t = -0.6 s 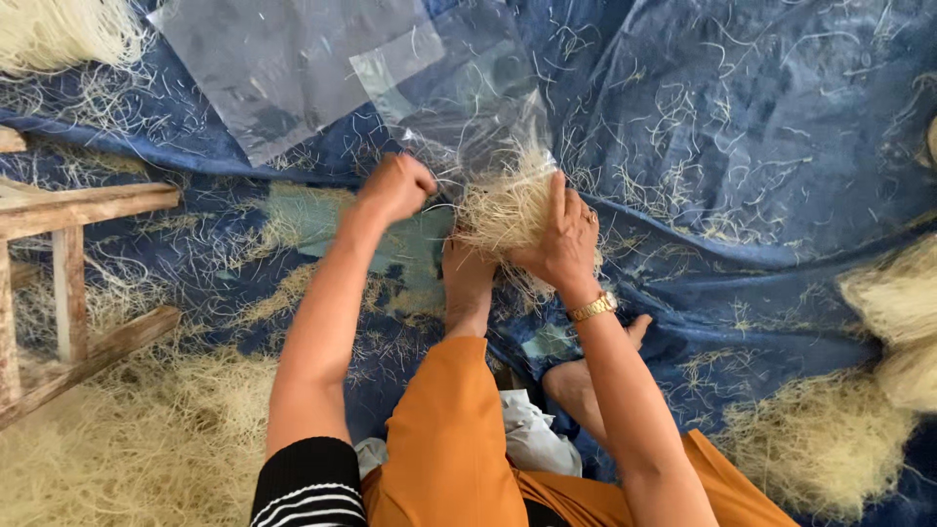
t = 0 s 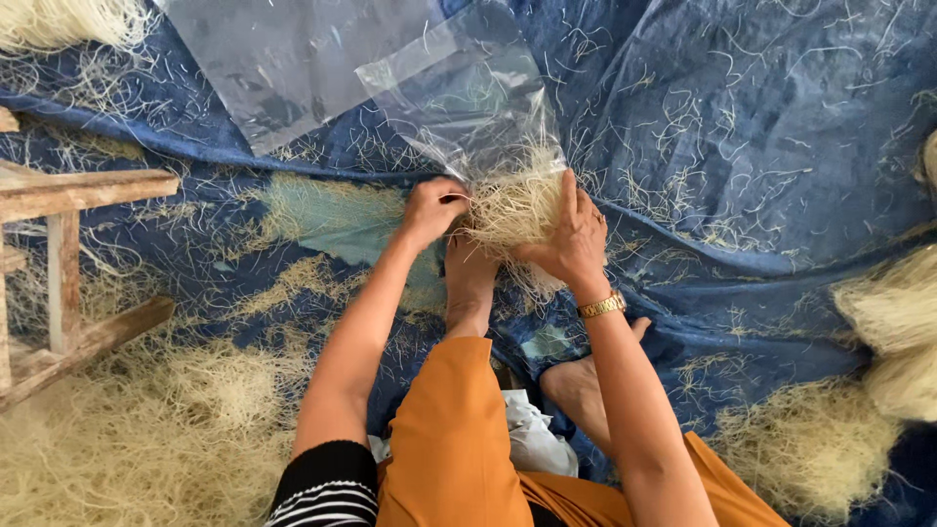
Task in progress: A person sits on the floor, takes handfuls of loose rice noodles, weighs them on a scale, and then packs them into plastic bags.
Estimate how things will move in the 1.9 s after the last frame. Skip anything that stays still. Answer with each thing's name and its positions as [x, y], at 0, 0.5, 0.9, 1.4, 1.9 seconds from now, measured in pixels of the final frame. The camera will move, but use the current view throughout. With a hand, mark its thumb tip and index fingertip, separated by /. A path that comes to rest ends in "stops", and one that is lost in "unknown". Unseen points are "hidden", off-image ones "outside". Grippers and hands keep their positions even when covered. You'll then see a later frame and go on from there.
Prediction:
clear plastic bag: [463, 95] [465, 96] [462, 100] [461, 104] [456, 126]
left hand: [470, 210]/[471, 204] [473, 202]/[475, 191] [459, 208]/[459, 211] [486, 198]/[487, 195] [461, 248]/[461, 247]

